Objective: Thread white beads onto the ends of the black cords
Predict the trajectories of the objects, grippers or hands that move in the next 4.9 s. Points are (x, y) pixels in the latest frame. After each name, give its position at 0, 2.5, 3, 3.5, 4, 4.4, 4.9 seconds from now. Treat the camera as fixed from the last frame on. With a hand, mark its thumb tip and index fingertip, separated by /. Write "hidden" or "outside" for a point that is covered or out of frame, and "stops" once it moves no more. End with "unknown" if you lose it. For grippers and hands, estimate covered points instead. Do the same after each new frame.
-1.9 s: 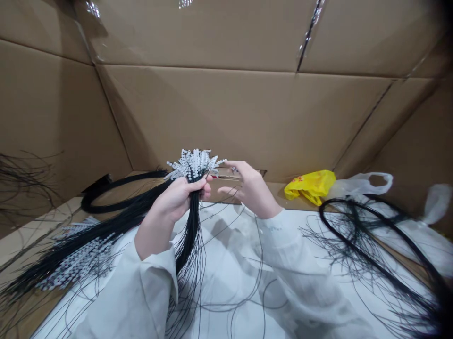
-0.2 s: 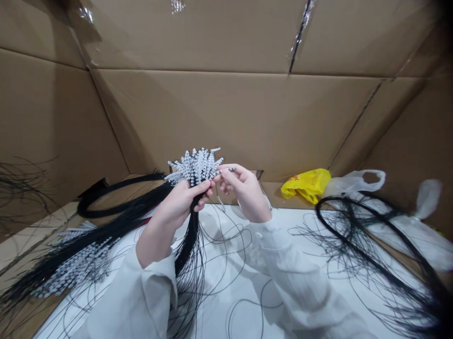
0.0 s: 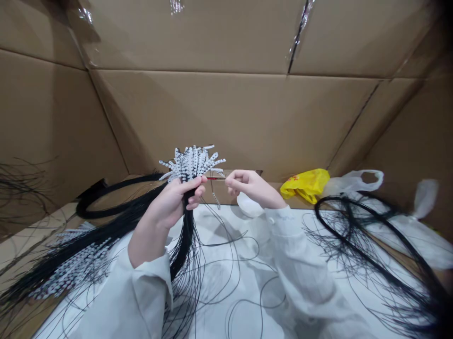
bundle of black cords with white beaded ends: (188, 207) (177, 204) (189, 202) (186, 208) (185, 211) (186, 208) (191, 199)
left hand: (206, 178)/(207, 184) (188, 173)/(188, 177) (204, 179)/(201, 183) (205, 180)/(203, 185) (204, 179)/(202, 185) (203, 177)/(195, 182) (199, 170)/(194, 185)

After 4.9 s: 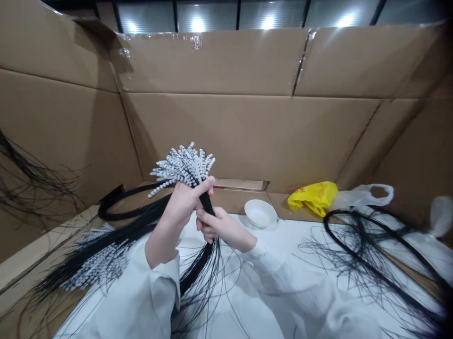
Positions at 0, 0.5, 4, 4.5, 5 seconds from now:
bundle of black cords with white beaded ends: (207, 205) (208, 203) hidden (232, 180) (218, 202)
left hand: (216, 180)/(210, 193) (215, 168)/(214, 182) unknown
right hand: (196, 210)/(200, 228) (198, 205)/(203, 221) (278, 213)/(246, 158) (214, 172)/(229, 191) (210, 207)/(226, 217)

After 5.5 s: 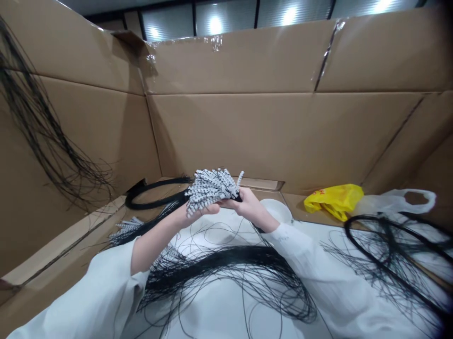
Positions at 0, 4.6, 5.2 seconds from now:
bundle of black cords with white beaded ends: (234, 198) (281, 189) (209, 217)
left hand: (214, 198)/(219, 186) (192, 217)/(188, 228) (188, 215)/(176, 225)
right hand: (220, 199)/(216, 194) (231, 159)/(231, 156) (184, 225)/(167, 203)

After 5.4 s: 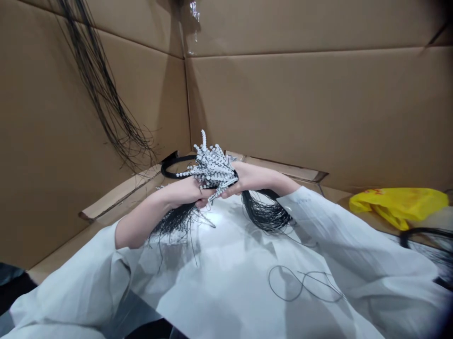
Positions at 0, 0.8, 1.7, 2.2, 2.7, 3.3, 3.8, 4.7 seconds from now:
bundle of black cords with white beaded ends: (248, 198) (259, 211) (321, 193) (344, 196) (345, 196) (349, 197) (347, 199) (316, 201)
left hand: (219, 197)/(212, 198) (207, 213)/(206, 214) (189, 235)/(193, 229) (195, 238)/(195, 236) (175, 222)/(171, 224) (166, 199)/(168, 182) unknown
right hand: (224, 198)/(211, 180) (232, 187)/(244, 189) (293, 147)/(309, 154) (317, 144)/(333, 154) (318, 151)/(335, 160) (324, 152)/(344, 161) (318, 154)/(337, 164) (285, 158)/(293, 167)

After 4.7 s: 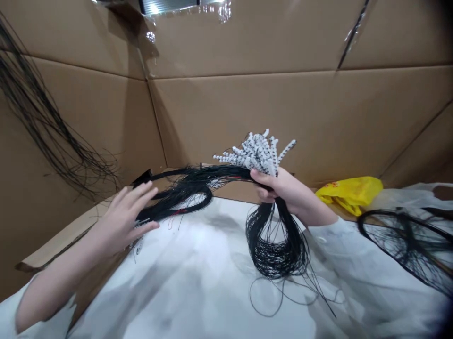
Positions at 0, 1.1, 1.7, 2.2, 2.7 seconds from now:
bundle of black cords with white beaded ends: (282, 209) (274, 218) (288, 211) (294, 214) (297, 224)
left hand: (159, 226)/(158, 193) (196, 199)/(197, 206) unknown
right hand: (249, 172)/(259, 178) (243, 183)/(241, 184) (269, 163)/(272, 164) (270, 153)/(265, 163) (265, 207)/(265, 202)

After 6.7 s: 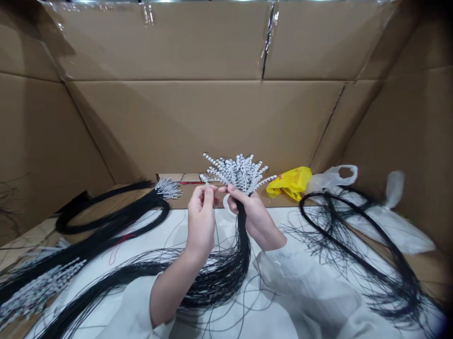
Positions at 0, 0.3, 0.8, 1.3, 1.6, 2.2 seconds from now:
bundle of black cords with white beaded ends: (242, 224) (234, 226) (234, 226) (233, 230) (235, 230) (231, 229)
left hand: (213, 188)/(218, 192) (216, 189)/(218, 196) (207, 189)/(211, 196) (217, 190)/(218, 199) (213, 190)/(216, 194) (212, 190)/(211, 198)
right hand: (229, 185)/(222, 191) (222, 189)/(221, 203) (223, 190)/(223, 200) (221, 194)/(219, 200) (227, 189)/(223, 193) (222, 193)/(220, 202)

